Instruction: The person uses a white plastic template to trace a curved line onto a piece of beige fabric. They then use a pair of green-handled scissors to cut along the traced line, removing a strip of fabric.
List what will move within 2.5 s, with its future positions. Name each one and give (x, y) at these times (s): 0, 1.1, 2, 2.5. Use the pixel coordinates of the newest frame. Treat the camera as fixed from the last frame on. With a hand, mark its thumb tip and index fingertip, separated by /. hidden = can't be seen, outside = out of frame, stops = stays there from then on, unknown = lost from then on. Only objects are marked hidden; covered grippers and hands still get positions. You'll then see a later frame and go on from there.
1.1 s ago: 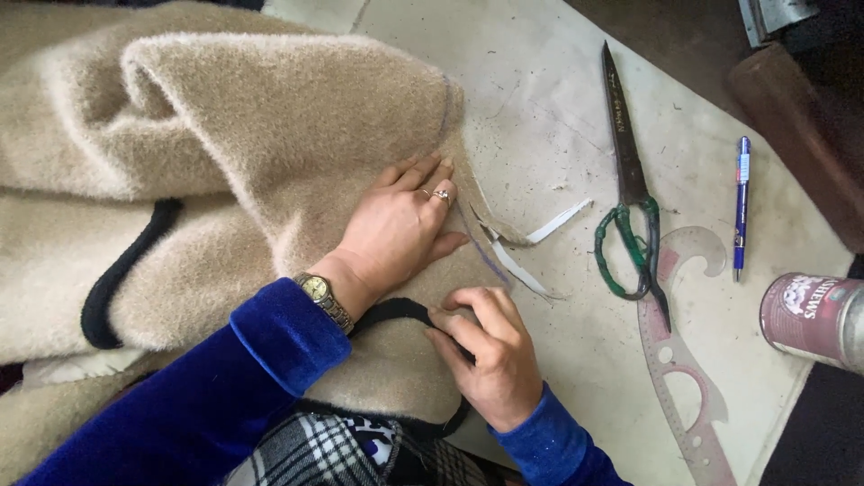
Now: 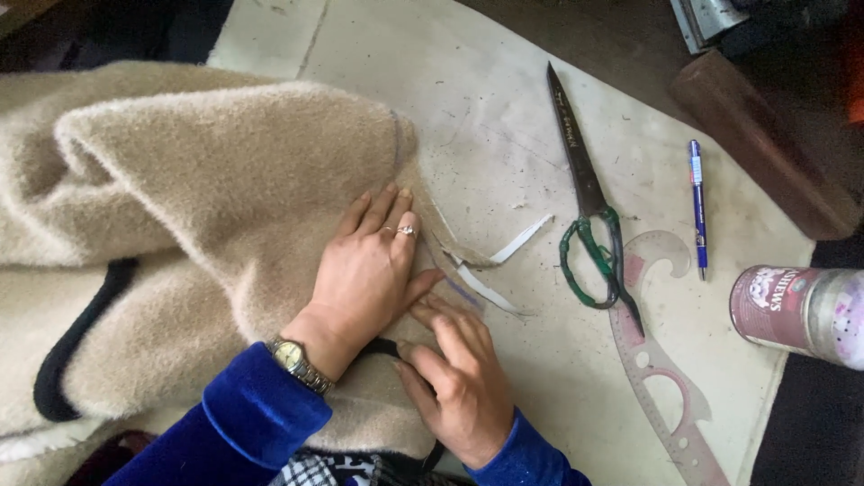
beige fleece garment with black trim: (196, 250) (213, 245) stops
thin white fabric strip: (486, 292) (484, 287) (477, 269) (469, 249)
right hand: (395, 357)/(406, 354) (496, 305)/(505, 292) (486, 282)/(480, 275) (468, 287)/(435, 263)

